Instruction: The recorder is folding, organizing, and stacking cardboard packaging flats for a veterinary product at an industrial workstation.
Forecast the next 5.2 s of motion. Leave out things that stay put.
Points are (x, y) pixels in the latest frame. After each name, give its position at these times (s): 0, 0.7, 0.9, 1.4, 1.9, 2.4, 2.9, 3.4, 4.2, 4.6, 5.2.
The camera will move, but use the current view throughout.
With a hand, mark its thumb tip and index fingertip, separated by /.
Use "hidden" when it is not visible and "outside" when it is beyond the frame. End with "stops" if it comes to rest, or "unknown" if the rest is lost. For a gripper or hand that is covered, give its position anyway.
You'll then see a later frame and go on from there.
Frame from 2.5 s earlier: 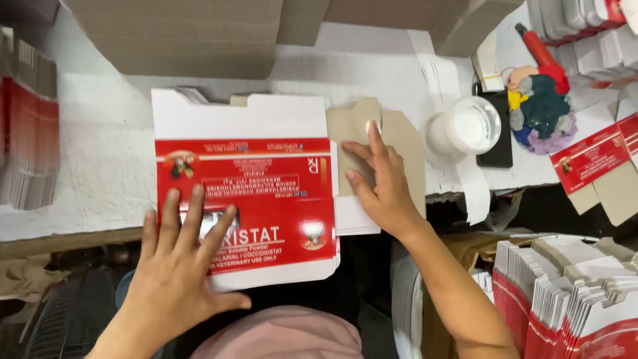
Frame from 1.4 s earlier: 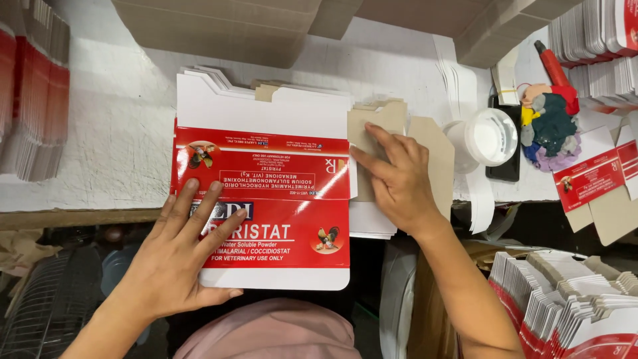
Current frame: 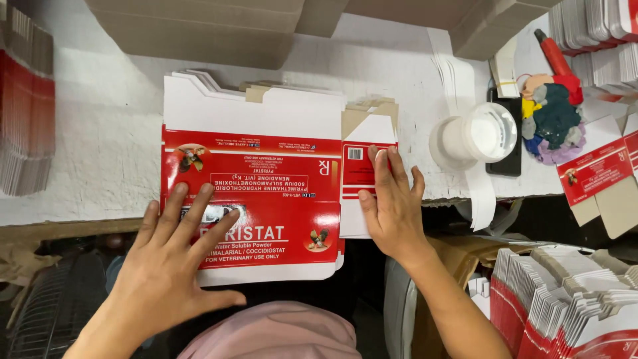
stack of red and white Pyristat carton flats: (274, 182) (274, 182) (274, 182) (274, 182) (274, 182) (274, 182) (274, 182) (274, 182) (276, 196) (287, 206) (219, 242)
single red and white Pyristat carton flat: (274, 184) (266, 193) (259, 189) (269, 184) (267, 186) (266, 192) (264, 189) (275, 198) (273, 193) hidden hidden
left hand: (241, 297)/(236, 215) (343, 211)/(343, 167) (342, 210)/(342, 165) (345, 213)/(343, 167) (345, 210)/(344, 165) (344, 215)/(343, 169) (344, 212)/(343, 166) (348, 215)/(346, 170) (230, 196)/(186, 153) (206, 211)/(162, 180) (124, 283)/(123, 255)
right hand: (362, 192)/(382, 150) (427, 191)/(423, 146) (461, 235)/(450, 196) (438, 227)/(454, 210) (430, 241)/(458, 207) (431, 237)/(454, 207) (399, 239)/(403, 220) (355, 179)/(373, 141) (359, 176)/(374, 138) (384, 175)/(414, 138) (326, 166)/(358, 109)

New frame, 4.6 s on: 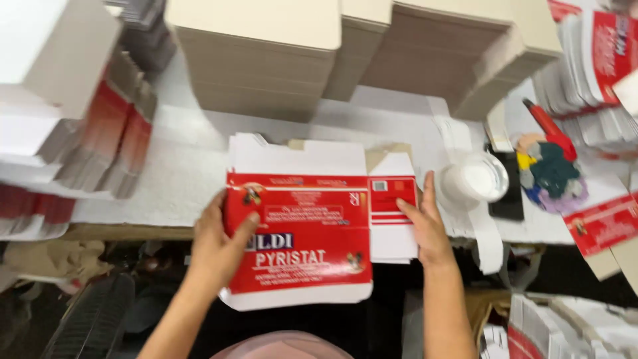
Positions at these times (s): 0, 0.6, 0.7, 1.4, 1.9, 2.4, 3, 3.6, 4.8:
stack of red and white Pyristat carton flats: (317, 217) (259, 240) (267, 228) (314, 119) (322, 111) (327, 168) (324, 139) (335, 147) (305, 200)
left hand: (251, 216)/(220, 190) (183, 265)/(184, 245) (189, 264)/(182, 231) (194, 120)/(195, 74) (238, 135)/(191, 55) (196, 202)/(155, 117) (233, 171)/(189, 103) (238, 186)/(214, 123) (240, 180)/(237, 165)
right hand: (401, 201)/(428, 172) (351, 188)/(380, 145) (373, 183)/(383, 147) (446, 146)/(430, 115) (433, 167)/(438, 133) (415, 191)/(494, 141) (416, 176)/(478, 123) (412, 187)/(424, 157) (380, 190)/(416, 170)

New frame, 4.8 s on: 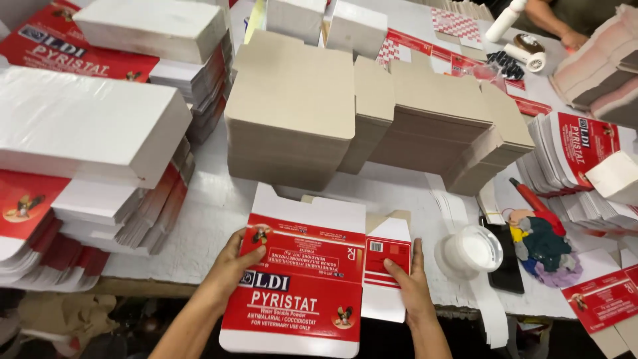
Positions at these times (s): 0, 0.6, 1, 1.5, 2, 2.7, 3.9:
stack of red and white Pyristat carton flats: (319, 269) (291, 277) (302, 277) (313, 284) (342, 274) (349, 230) (355, 234)
single red and white Pyristat carton flat: (319, 269) (496, 287) (561, 263) (316, 284) hidden hidden hidden
left hand: (263, 248)/(258, 233) (214, 263)/(228, 251) (265, 255)/(258, 237) (261, 247)/(263, 245) (242, 283)/(246, 239) (264, 254)/(261, 239) (282, 237)/(267, 212)
right hand: (385, 262)/(417, 244) (541, 319)/(610, 290) (560, 308)/(605, 281) (395, 264)/(439, 236) (435, 286)/(486, 255) (427, 264)/(465, 228) (416, 278)/(429, 253)

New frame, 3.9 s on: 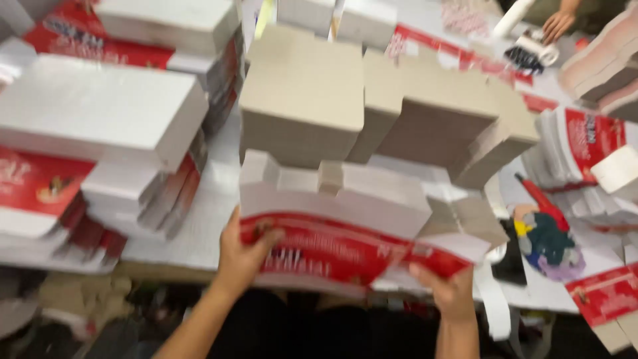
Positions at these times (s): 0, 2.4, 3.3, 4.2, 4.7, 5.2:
stack of red and white Pyristat carton flats: (354, 227) (325, 267) (305, 240) stops
right hand: (416, 270)/(428, 245) (394, 258)/(416, 222) (378, 219)/(412, 205) (411, 252)/(430, 237) (395, 258)/(410, 241) (402, 257)/(419, 243)

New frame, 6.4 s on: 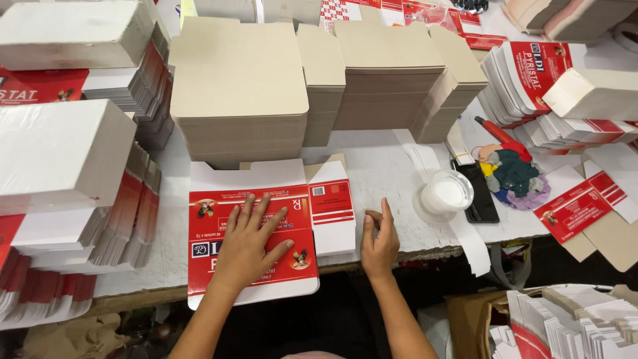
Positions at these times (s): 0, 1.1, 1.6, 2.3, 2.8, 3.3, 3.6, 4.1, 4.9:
white wrapped rectangular block: (75, 35) (75, 35) (75, 35) (75, 35) (75, 35) (75, 35) (33, 39) outside (275, 198)
left hand: (292, 242)/(283, 209) (288, 243)/(280, 210) (290, 244)/(280, 210) (244, 229)/(232, 200) (223, 242)/(213, 212) (216, 249)/(212, 221) (183, 248)/(181, 209) (197, 248)/(196, 208) (210, 257)/(202, 218)
right hand: (368, 218)/(384, 199) (365, 220)/(381, 201) (374, 214)/(389, 196) (293, 214)/(297, 180) (297, 202)/(307, 159) (29, 45)/outside (33, 66)/outside (69, 49)/outside (307, 255)/(319, 171)

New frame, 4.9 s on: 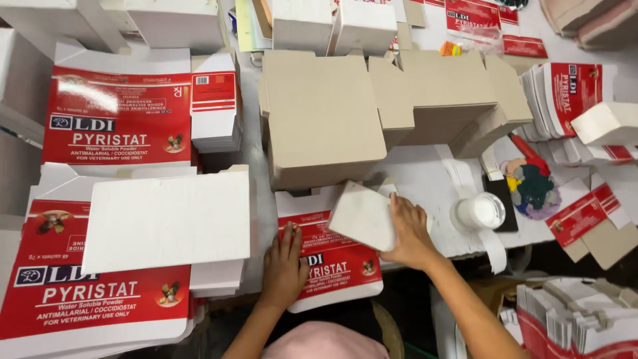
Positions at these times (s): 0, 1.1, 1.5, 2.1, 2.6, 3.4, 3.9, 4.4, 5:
white wrapped rectangular block: (365, 215) (373, 230) stops
left hand: (303, 255)/(295, 225) (293, 252)/(279, 236) (296, 251)/(281, 231) (272, 291)/(264, 276) outside/(235, 332) outside outside (26, 358)/outside (6, 332)/(2, 320)
right hand: (381, 256)/(395, 190) (417, 242)/(448, 227) (410, 241)/(444, 224) (401, 239)/(437, 222) (448, 207)/(473, 195) (293, 196)/(291, 154) (237, 172)/(222, 117) (226, 143)/(224, 99) (262, 156)/(249, 136)

